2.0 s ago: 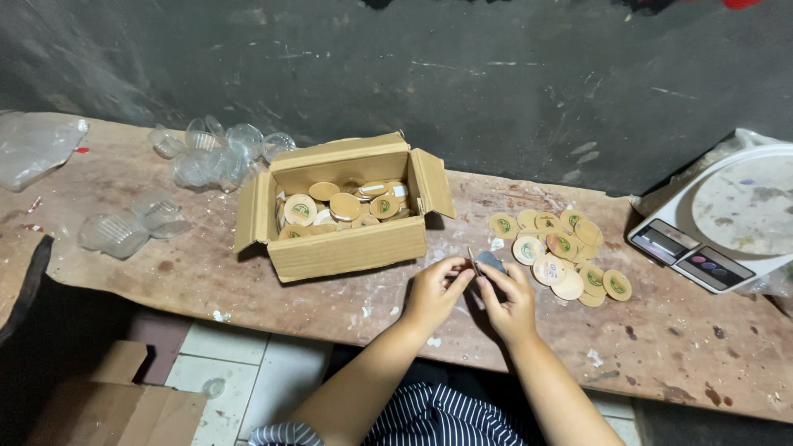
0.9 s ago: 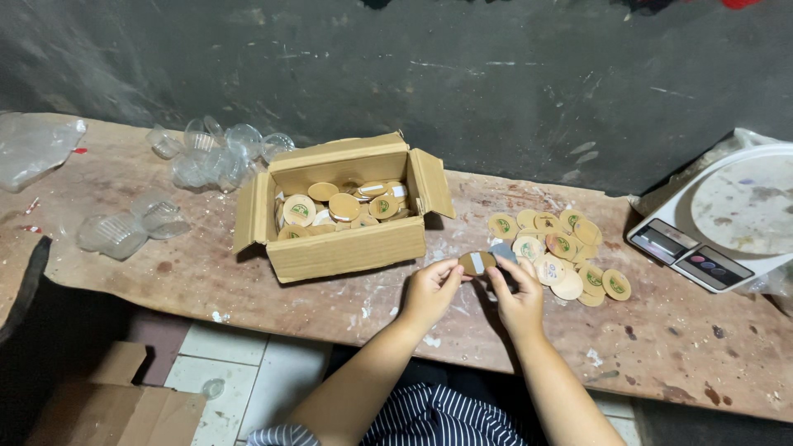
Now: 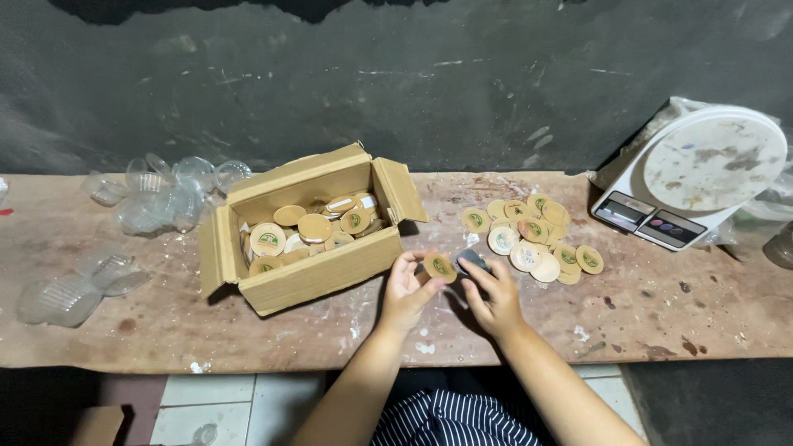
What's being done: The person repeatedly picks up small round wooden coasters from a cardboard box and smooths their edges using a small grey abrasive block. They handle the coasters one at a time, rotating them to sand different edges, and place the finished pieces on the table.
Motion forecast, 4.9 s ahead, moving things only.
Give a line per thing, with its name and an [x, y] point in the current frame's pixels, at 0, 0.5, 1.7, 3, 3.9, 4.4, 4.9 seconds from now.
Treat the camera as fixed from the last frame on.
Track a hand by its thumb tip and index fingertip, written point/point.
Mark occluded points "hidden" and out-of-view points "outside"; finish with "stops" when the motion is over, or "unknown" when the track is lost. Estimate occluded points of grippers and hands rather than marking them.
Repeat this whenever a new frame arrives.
round wooden coaster with green logo: [440, 266] [435, 260] [444, 266] [445, 271] [433, 271] [437, 278] [446, 285]
left hand: [444, 279]/[425, 255] [433, 271]/[422, 248] [441, 276]/[432, 251] [439, 279]/[437, 254] [432, 266]/[424, 255] [437, 272]/[431, 259] [448, 280]/[445, 263]

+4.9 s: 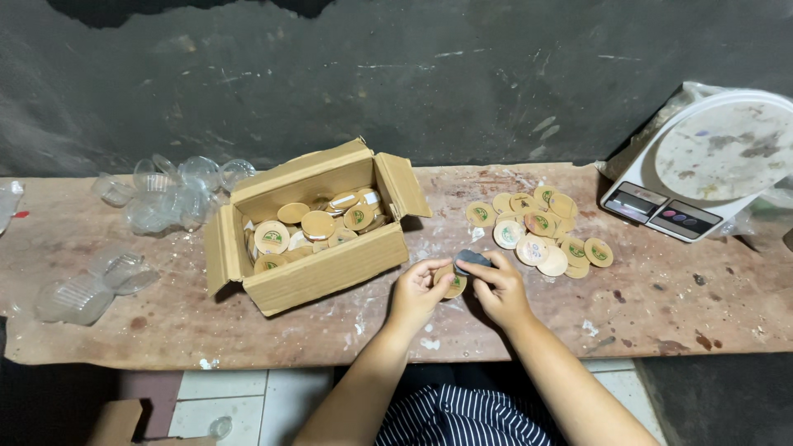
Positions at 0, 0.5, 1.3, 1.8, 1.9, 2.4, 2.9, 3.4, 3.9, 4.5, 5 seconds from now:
grey abrasive block: [471, 261] [470, 263] [469, 268] [472, 261] [475, 259] [469, 264] [466, 266] [462, 271] [471, 258] [535, 230] [527, 234]
round wooden coaster with green logo: [451, 281] [450, 279] [448, 280] [437, 266] [439, 267] [440, 279] [438, 280] [438, 282] [445, 272] [507, 229] [518, 228]
left hand: [452, 276]/[450, 259] [454, 277]/[437, 258] [455, 282]/[443, 265] [434, 262]/[425, 254] [436, 264]/[428, 255] [453, 278]/[438, 257] [449, 278]/[434, 258] [447, 279]/[434, 258] [453, 274]/[439, 264] [446, 278]/[438, 262] [452, 288]/[446, 274]
right hand: [478, 275]/[460, 262] [468, 275]/[456, 266] [466, 277]/[458, 271] [472, 276]/[458, 265] [480, 274]/[463, 260] [473, 280]/[458, 266] [466, 281]/[453, 268] [464, 286]/[450, 277] [470, 273]/[459, 261] [524, 242]/[527, 230] [518, 246]/[522, 229]

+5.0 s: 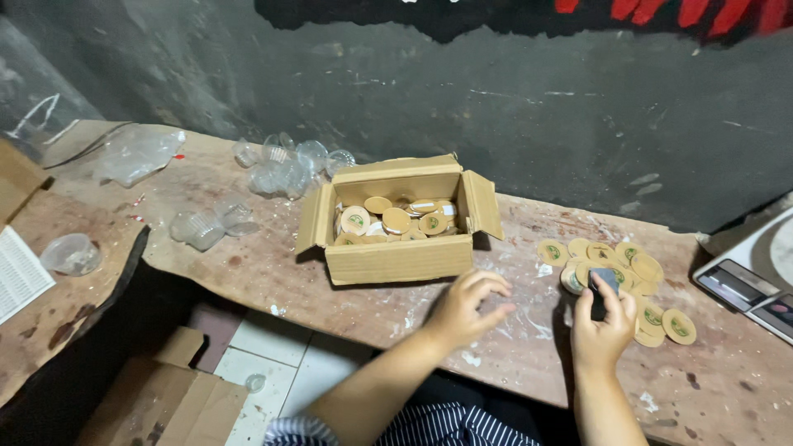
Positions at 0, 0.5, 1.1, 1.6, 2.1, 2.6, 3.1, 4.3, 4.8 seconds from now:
grey abrasive block: [602, 280] [577, 279] [579, 279] [577, 281] [536, 288] [516, 297] [522, 292] [540, 284] [532, 290]
plain round wooden coaster with white label: [396, 221] [396, 219] [395, 189] [502, 298] [495, 291] [495, 287] stops
left hand: [512, 307]/[508, 293] [395, 232]/[400, 206] [381, 179]/[370, 203] [501, 283]/[513, 281] [485, 259]/[522, 268] [486, 263]/[513, 265] [488, 263]/[517, 263] [509, 283]/[495, 268] [511, 287]/[497, 271]
right hand: [589, 291]/[598, 274] [567, 294]/[571, 278] [571, 296]/[573, 279] [569, 293]/[570, 277] [534, 304]/[528, 287] [516, 311]/[508, 300] [521, 307]/[513, 295] [539, 300]/[530, 285] [530, 306]/[521, 291]

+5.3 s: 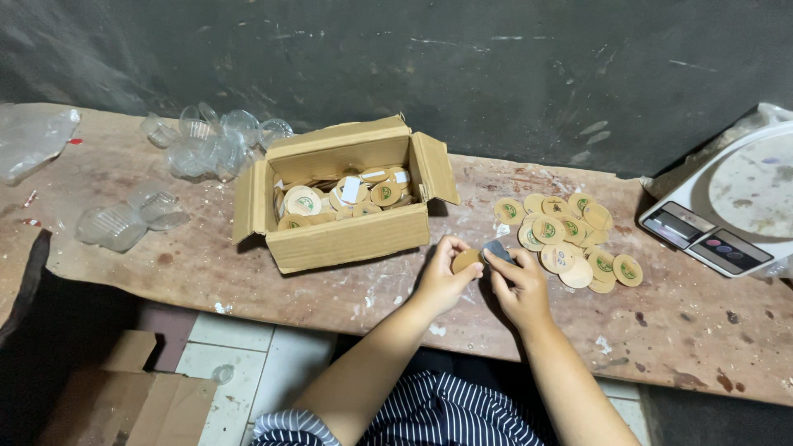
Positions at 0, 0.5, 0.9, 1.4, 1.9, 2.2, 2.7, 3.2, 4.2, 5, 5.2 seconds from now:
grey abrasive block: [497, 253] [491, 257] [489, 259] [473, 273] [495, 255] [499, 255] [503, 252] [503, 254] [505, 254] [496, 263] [500, 261]
left hand: [478, 265]/[465, 249] [471, 254]/[457, 238] [470, 251]/[454, 238] [471, 251]/[452, 242] [478, 255]/[459, 231] [483, 265]/[459, 227] [487, 269]/[474, 247] [486, 268]/[475, 250] [486, 271]/[483, 266] stops
right hand: [495, 267]/[486, 253] [486, 271]/[478, 258] [490, 273]/[481, 263] [476, 287]/[467, 279] [495, 268]/[485, 256] [498, 268]/[488, 255] [500, 266]/[492, 254] [500, 266]/[492, 255] [502, 269]/[494, 256] [495, 276]/[486, 264] [500, 272]/[493, 260]

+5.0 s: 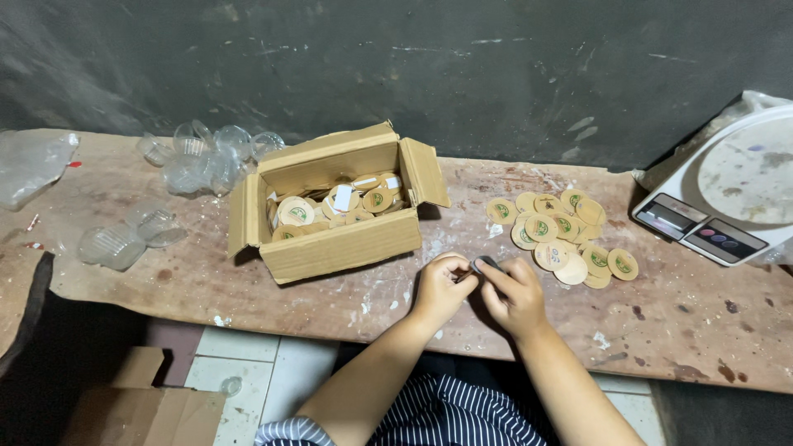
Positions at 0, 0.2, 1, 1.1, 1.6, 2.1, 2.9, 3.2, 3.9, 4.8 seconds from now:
grey abrasive block: [487, 264] [491, 262] [488, 259] [492, 256] [495, 253] [492, 255] [503, 249] [507, 247] [498, 247] [470, 264]
plain round wooden coaster with white label: [466, 274] [467, 273] [466, 270] [466, 269] [467, 266] [468, 270] [474, 259] [468, 256] [470, 258] [455, 248]
left hand: [474, 276]/[473, 272] [476, 276]/[476, 272] [475, 271]/[473, 272] [478, 268]/[475, 267] [475, 270]/[474, 269] [477, 275]/[469, 284] [479, 267]/[469, 257] [470, 259]/[466, 254] [471, 260]/[469, 251] [458, 249]/[459, 243]
right hand: [488, 276]/[478, 265] [492, 272]/[484, 261] [489, 273]/[482, 261] [492, 269]/[483, 257] [494, 268]/[485, 255] [491, 271]/[483, 258] [500, 264]/[493, 251] [504, 257]/[500, 243] [488, 260]/[486, 251] [474, 281]/[467, 272]

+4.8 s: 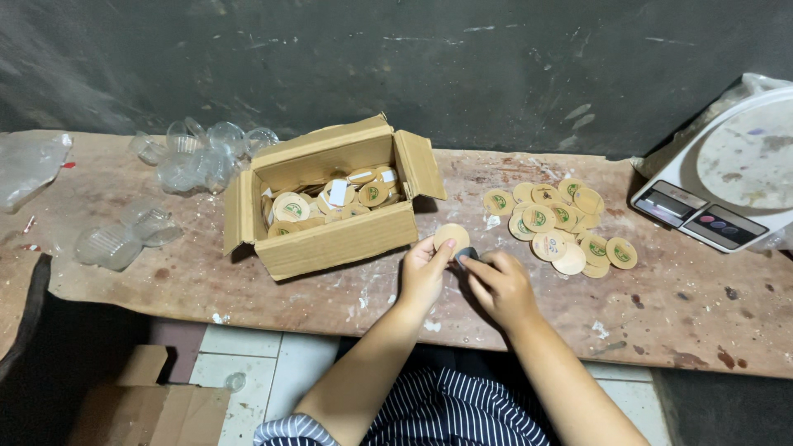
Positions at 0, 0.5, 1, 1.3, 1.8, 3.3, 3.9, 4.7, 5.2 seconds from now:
grey abrasive block: [466, 255] [464, 255] [477, 249] [488, 243] [493, 243] [476, 250] [486, 243] [472, 253] [469, 255]
plain round wooden coaster with white label: [451, 239] [449, 239] [454, 244] [463, 250] [469, 255] [467, 260] [468, 257] [475, 253] [474, 252]
left hand: [453, 240]/[454, 234] [452, 239]/[454, 235] [456, 242]/[457, 235] [465, 250]/[465, 243] [471, 256]/[473, 248] [471, 264]/[463, 277] [471, 260]/[472, 260] [467, 258]/[459, 277] [466, 262]/[458, 275]
right hand: [469, 272]/[463, 263] [468, 272]/[460, 263] [479, 263]/[471, 254] [488, 256]/[480, 247] [490, 253]/[484, 245] [478, 264]/[472, 255] [487, 259]/[481, 248] [477, 266]/[467, 259] [474, 267]/[463, 262]

